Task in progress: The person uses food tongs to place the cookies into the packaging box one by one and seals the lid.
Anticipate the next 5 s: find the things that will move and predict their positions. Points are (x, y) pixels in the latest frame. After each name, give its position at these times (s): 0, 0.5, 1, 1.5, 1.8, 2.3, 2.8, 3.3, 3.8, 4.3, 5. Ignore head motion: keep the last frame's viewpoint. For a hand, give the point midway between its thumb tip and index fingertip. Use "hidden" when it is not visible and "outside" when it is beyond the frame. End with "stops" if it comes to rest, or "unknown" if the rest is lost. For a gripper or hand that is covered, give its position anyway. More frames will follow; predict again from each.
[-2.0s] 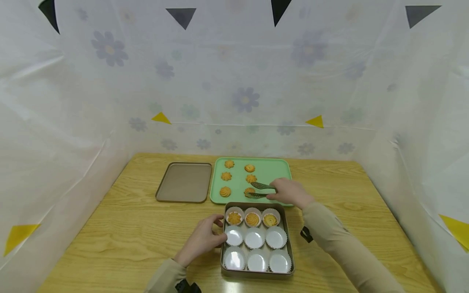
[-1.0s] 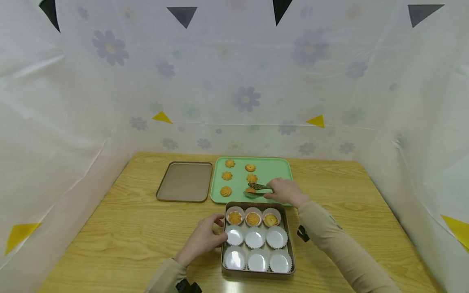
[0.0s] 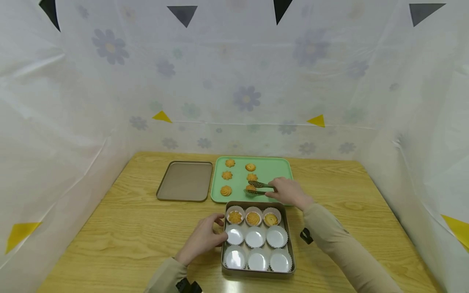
metal food tongs: (265, 189) (267, 187) (268, 188) (265, 202) (259, 211) (256, 220) (252, 224) (250, 226) (251, 226) (250, 225) (253, 216)
round swirl cookie: (251, 188) (252, 186) (252, 187) (247, 203) (242, 215) (239, 224) (237, 229) (235, 231) (235, 231) (235, 234) (235, 236)
right hand: (269, 193) (274, 194) (276, 194) (272, 207) (269, 217) (263, 222) (262, 227) (259, 227) (259, 227) (258, 225) (263, 218)

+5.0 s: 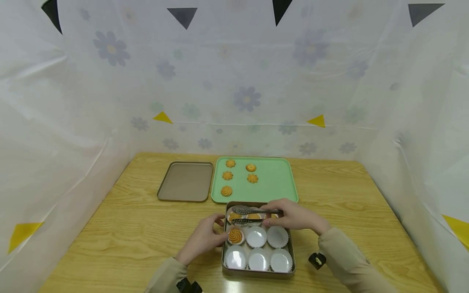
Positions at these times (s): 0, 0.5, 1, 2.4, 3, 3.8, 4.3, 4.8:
metal food tongs: (254, 216) (261, 201) (267, 188) (265, 177) (264, 177) (264, 176) (266, 178) (270, 181)
right hand: (263, 218) (267, 206) (274, 192) (271, 180) (269, 178) (270, 179) (272, 181) (277, 183)

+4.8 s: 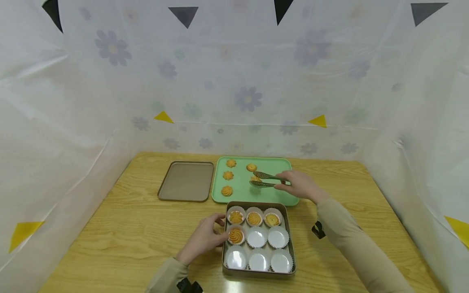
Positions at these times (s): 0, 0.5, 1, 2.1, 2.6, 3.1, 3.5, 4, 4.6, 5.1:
metal food tongs: (270, 181) (271, 189) (275, 201) (273, 226) (271, 229) (270, 230) (270, 230) (270, 230) (269, 229) (271, 221)
flower-shaped cookie: (256, 179) (255, 187) (257, 201) (258, 229) (256, 233) (255, 235) stops
right hand: (277, 183) (279, 192) (284, 204) (283, 225) (281, 228) (280, 230) (280, 230) (280, 230) (279, 230) (279, 224)

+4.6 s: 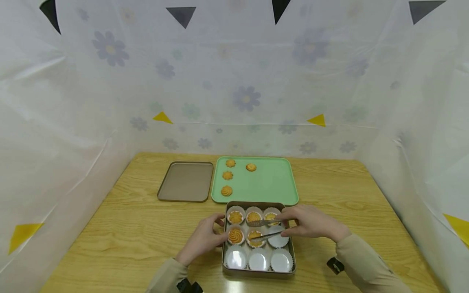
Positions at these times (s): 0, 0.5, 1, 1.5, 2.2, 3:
metal food tongs: (269, 229) (270, 221) (273, 209) (271, 192) (269, 169) (262, 167)
right hand: (279, 229) (278, 224) (278, 212) (278, 198) (276, 178) (268, 171)

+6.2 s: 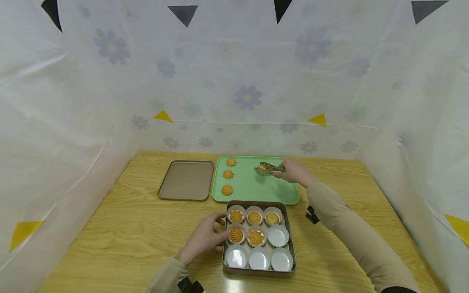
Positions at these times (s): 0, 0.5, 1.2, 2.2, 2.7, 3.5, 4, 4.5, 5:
metal food tongs: (271, 170) (276, 175) (288, 190) (287, 219) (287, 224) stops
round golden cookie: (262, 168) (265, 172) (274, 189) (276, 223) (277, 230) (276, 233) (277, 233) (277, 234) (276, 238)
right hand: (282, 176) (285, 181) (296, 193) (298, 219) (299, 224) stops

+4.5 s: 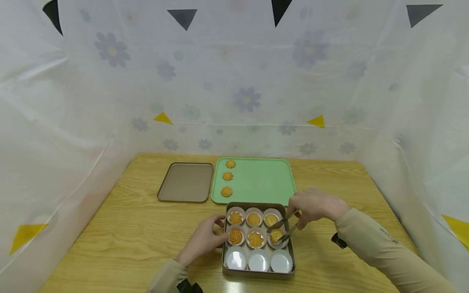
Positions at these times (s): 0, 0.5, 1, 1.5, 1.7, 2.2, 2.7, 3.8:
metal food tongs: (285, 228) (285, 228) (279, 224) (268, 203) (265, 197) (257, 191) (245, 187) (238, 189)
right hand: (294, 226) (295, 226) (291, 224) (277, 206) (273, 202) (263, 193) (252, 190) (242, 189)

